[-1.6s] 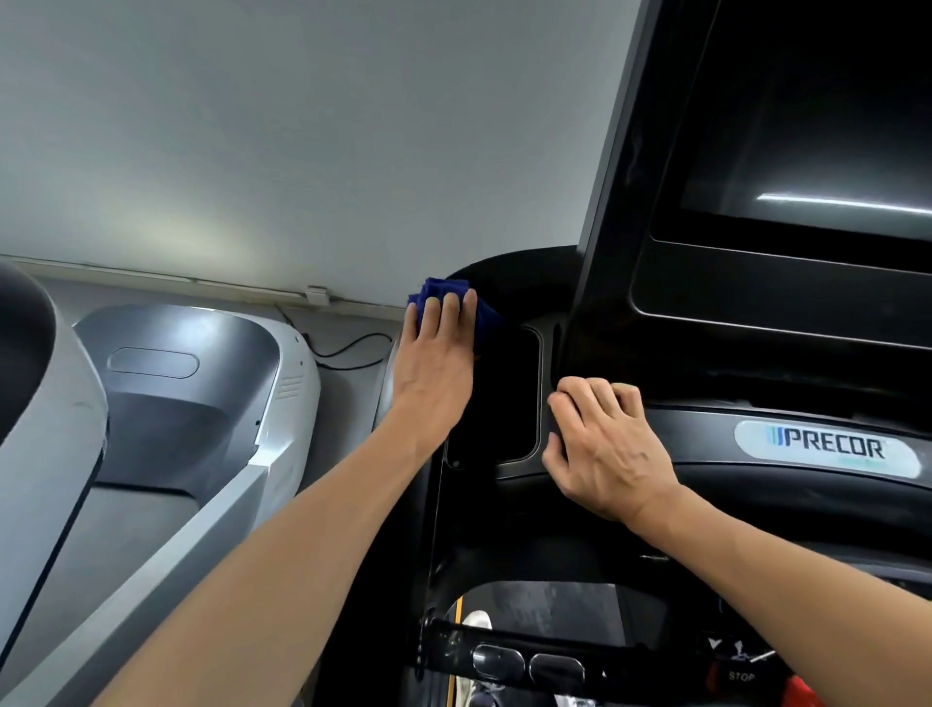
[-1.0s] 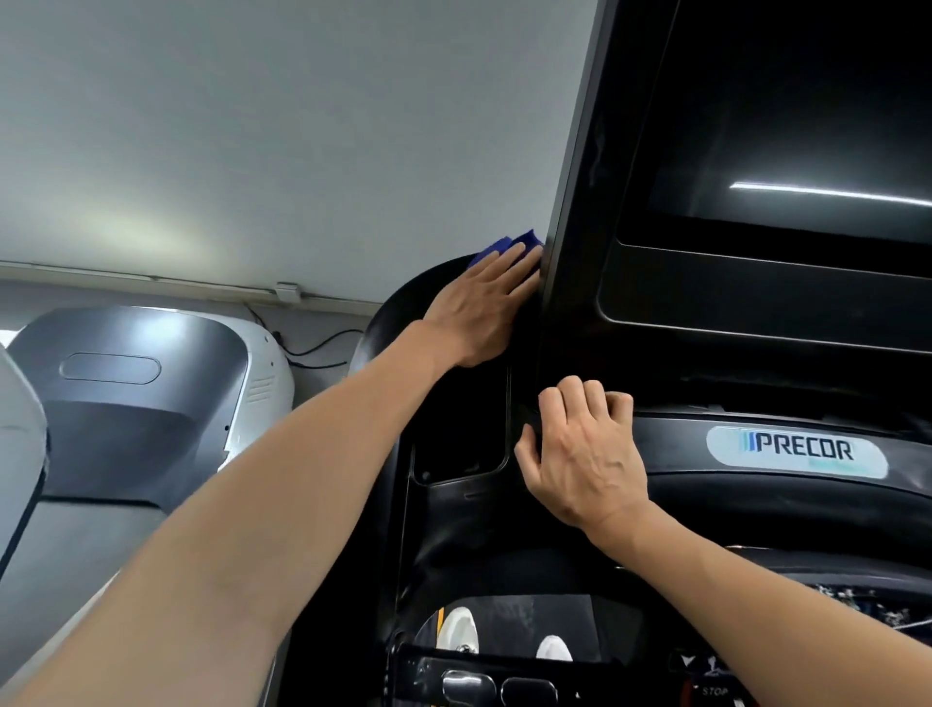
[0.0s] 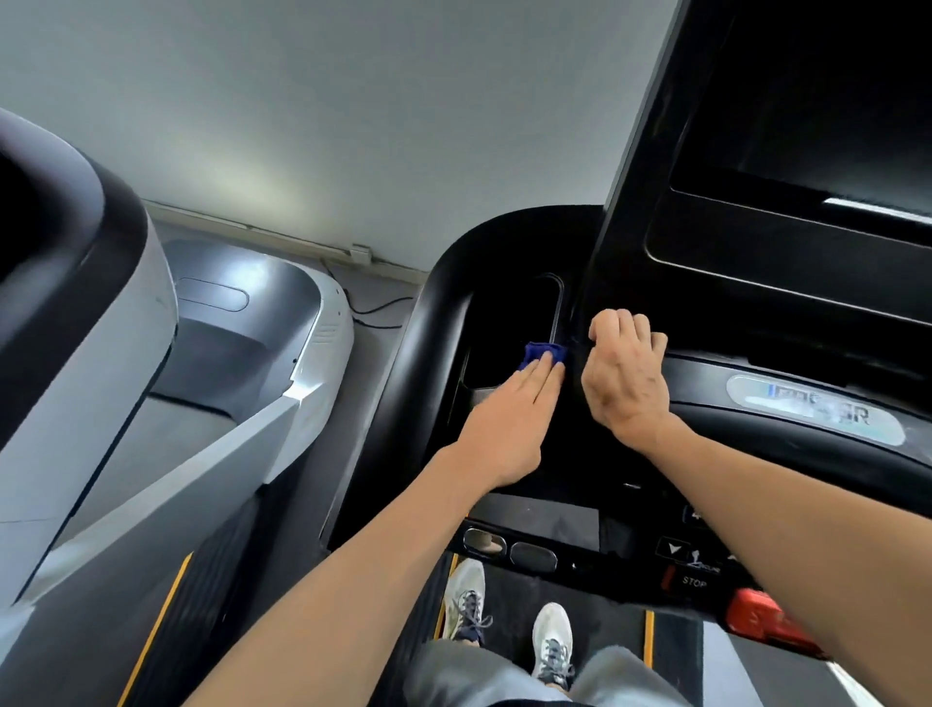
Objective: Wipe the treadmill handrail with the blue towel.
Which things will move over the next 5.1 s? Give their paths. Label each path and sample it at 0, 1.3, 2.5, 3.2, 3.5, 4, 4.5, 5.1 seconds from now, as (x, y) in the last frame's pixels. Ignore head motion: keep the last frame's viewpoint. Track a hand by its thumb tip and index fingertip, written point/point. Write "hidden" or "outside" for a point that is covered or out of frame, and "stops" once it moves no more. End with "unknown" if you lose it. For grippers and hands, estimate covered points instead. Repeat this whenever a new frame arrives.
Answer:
blue towel: (542, 357) (476, 407) (465, 442) (436, 432) (508, 356) (596, 367) (629, 384) (690, 383)
left hand: (524, 422)/(556, 356) (474, 474)/(474, 404) (462, 495)/(467, 436) (428, 490)/(456, 440) (493, 407)/(503, 336) (637, 421)/(606, 347) (633, 424)/(644, 356) (696, 411)/(706, 366)
right hand: (612, 354)/(599, 342) (619, 356)/(602, 343) (616, 358)/(602, 344) (613, 359)/(605, 346) (622, 343)/(612, 335) (757, 379)/(755, 370) (820, 402)/(810, 384) (817, 406)/(821, 389)

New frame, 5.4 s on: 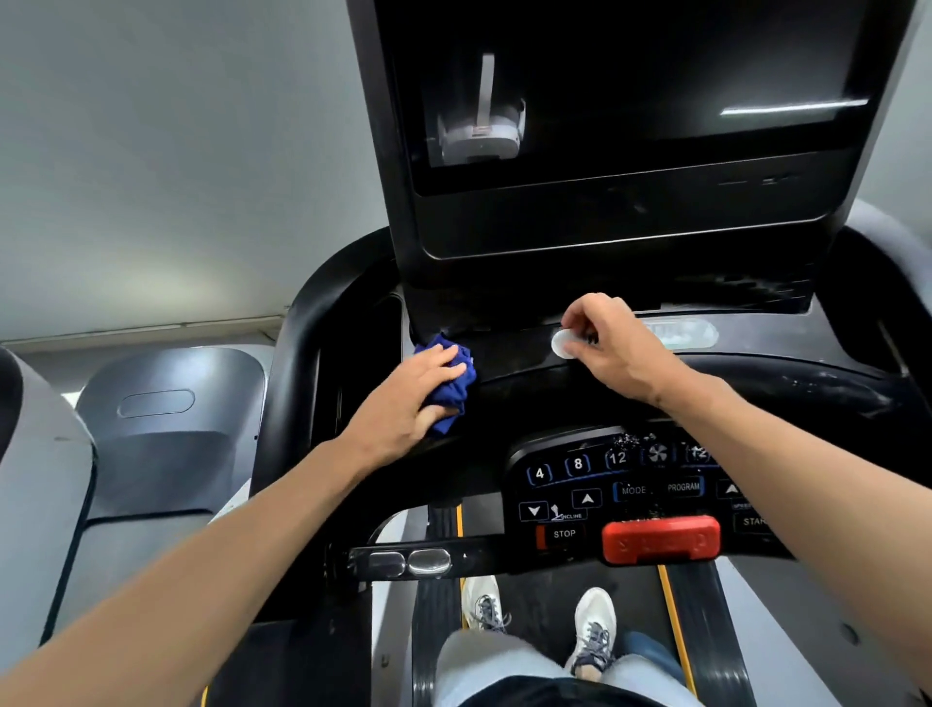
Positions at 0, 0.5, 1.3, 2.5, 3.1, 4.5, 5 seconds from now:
blue towel: (447, 379) (463, 398) (492, 369) (519, 350) (520, 350) (487, 377) (462, 393)
left hand: (450, 407)/(459, 366) (479, 407)/(455, 381) (503, 373)/(482, 362) (515, 356)/(508, 339) (503, 360)/(513, 339) (496, 385)/(481, 378) (473, 424)/(468, 366)

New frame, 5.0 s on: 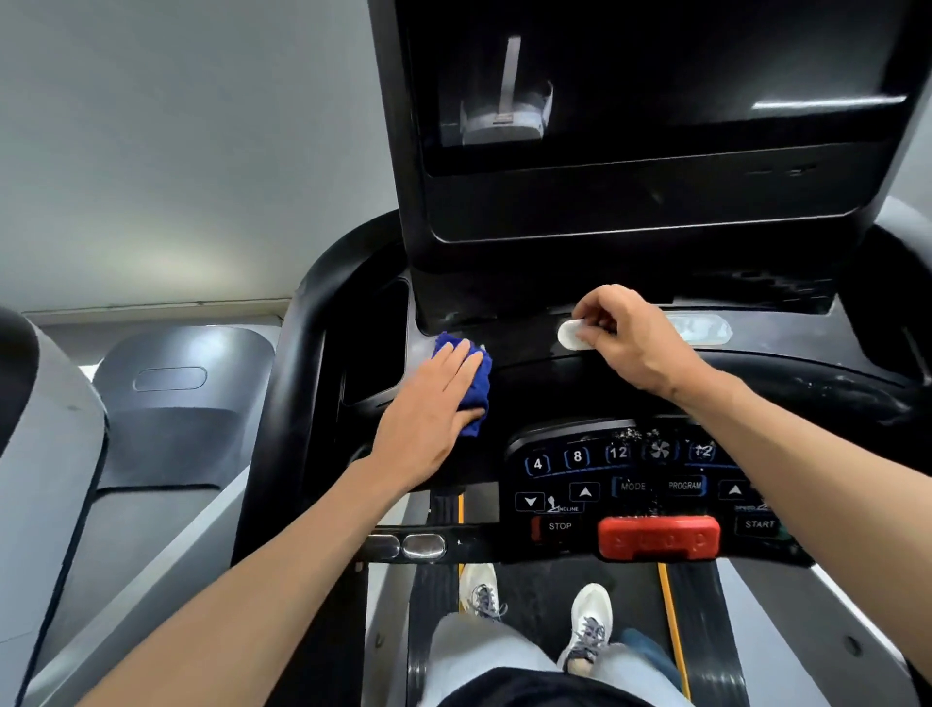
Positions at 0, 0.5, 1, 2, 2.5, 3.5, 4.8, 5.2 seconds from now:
blue towel: (466, 379) (608, 347) (773, 347) (807, 358) (752, 357) (876, 390) outside (925, 406)
left hand: (475, 411)/(473, 353) (615, 379)/(619, 324) (774, 387)/(786, 330) (808, 391)/(816, 338) (746, 385)/(783, 325) (882, 421)/(895, 357) outside/(907, 377) outside/(895, 384)
right hand: (579, 327)/(576, 319) (748, 328)/(767, 320) (865, 381)/(824, 348) (856, 389)/(820, 351) (904, 427)/(856, 358) outside outside outside

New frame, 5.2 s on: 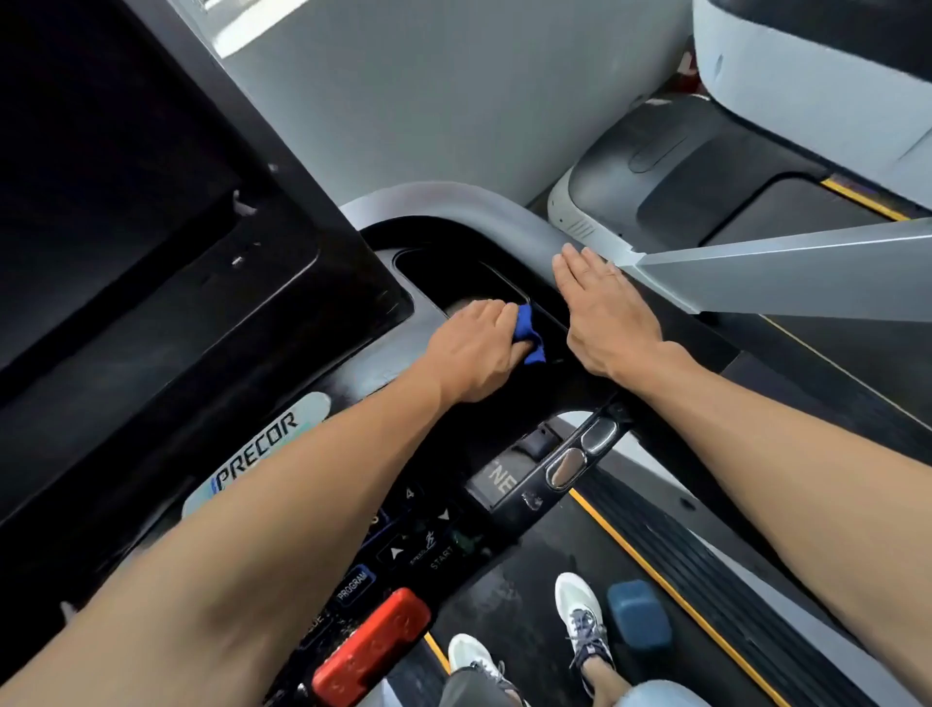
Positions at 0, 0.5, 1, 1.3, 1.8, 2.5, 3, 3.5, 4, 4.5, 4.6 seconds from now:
blue towel: (524, 331) (401, 384) (527, 340) (538, 320) (516, 306) (525, 315) (537, 331) (486, 341) (429, 282) (410, 252) (411, 246)
left hand: (531, 339)/(504, 323) (412, 419)/(397, 343) (554, 360)/(508, 317) (566, 336)/(524, 323) (548, 319)/(521, 317) (555, 335)/(523, 307) (563, 370)/(539, 322) (476, 372)/(457, 332) (430, 280)/(400, 269) (414, 263)/(393, 256) (416, 256)/(389, 229)
right hand: (580, 309)/(564, 249) (582, 309)/(564, 249) (581, 300)/(562, 252) (579, 304)/(561, 250) (582, 297)/(562, 248) (580, 296)/(560, 248) (579, 298)/(560, 251) (564, 292)/(561, 251) (555, 300)/(564, 253) stops

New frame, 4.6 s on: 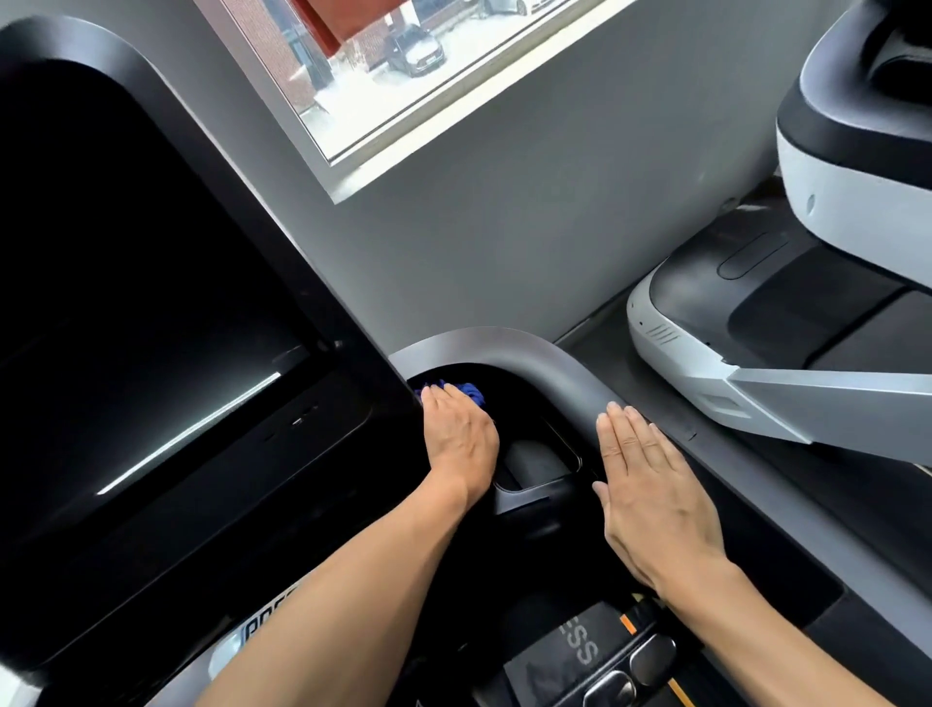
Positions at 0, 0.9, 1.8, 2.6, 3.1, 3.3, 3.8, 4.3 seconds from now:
blue towel: (460, 396) (552, 441) (568, 470) (539, 503) (443, 543) (405, 562) (519, 554) (662, 542)
left hand: (464, 408)/(441, 378) (537, 461)/(538, 439) (575, 497)/(575, 485) (534, 543)/(556, 507) (422, 579)/(463, 544) (375, 601)/(423, 565) (496, 576)/(538, 541) (651, 552)/(631, 514)
right hand: (606, 480)/(616, 418) (600, 491)/(615, 420) (619, 484)/(617, 418) (629, 498)/(614, 420) (629, 503)/(615, 419) (635, 506)/(619, 428) (516, 543)/(494, 544) (681, 507)/(673, 497)

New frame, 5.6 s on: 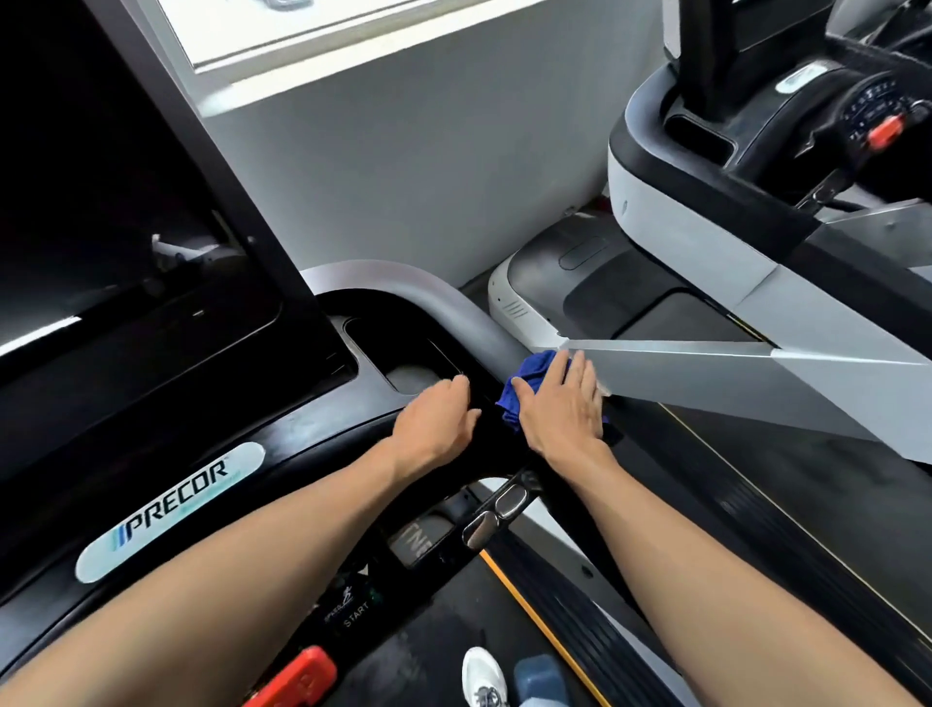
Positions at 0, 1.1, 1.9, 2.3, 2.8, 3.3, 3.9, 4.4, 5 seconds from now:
blue towel: (536, 385) (461, 323) (500, 358) (483, 342) (545, 408) (522, 378) (415, 287) (407, 290) (368, 287)
left hand: (478, 408)/(460, 399) (429, 420)/(397, 371) (426, 420)/(388, 386) (427, 422)/(386, 391) (426, 423)/(388, 396) (427, 420)/(389, 387) (421, 405)/(373, 353) stops
right hand: (517, 375)/(569, 349) (447, 364)/(470, 305) (489, 408)/(504, 329) (467, 387)/(491, 319) (540, 465)/(550, 373) (499, 417)/(531, 343) (409, 325)/(420, 260) (401, 290)/(411, 258) (388, 312)/(360, 273)

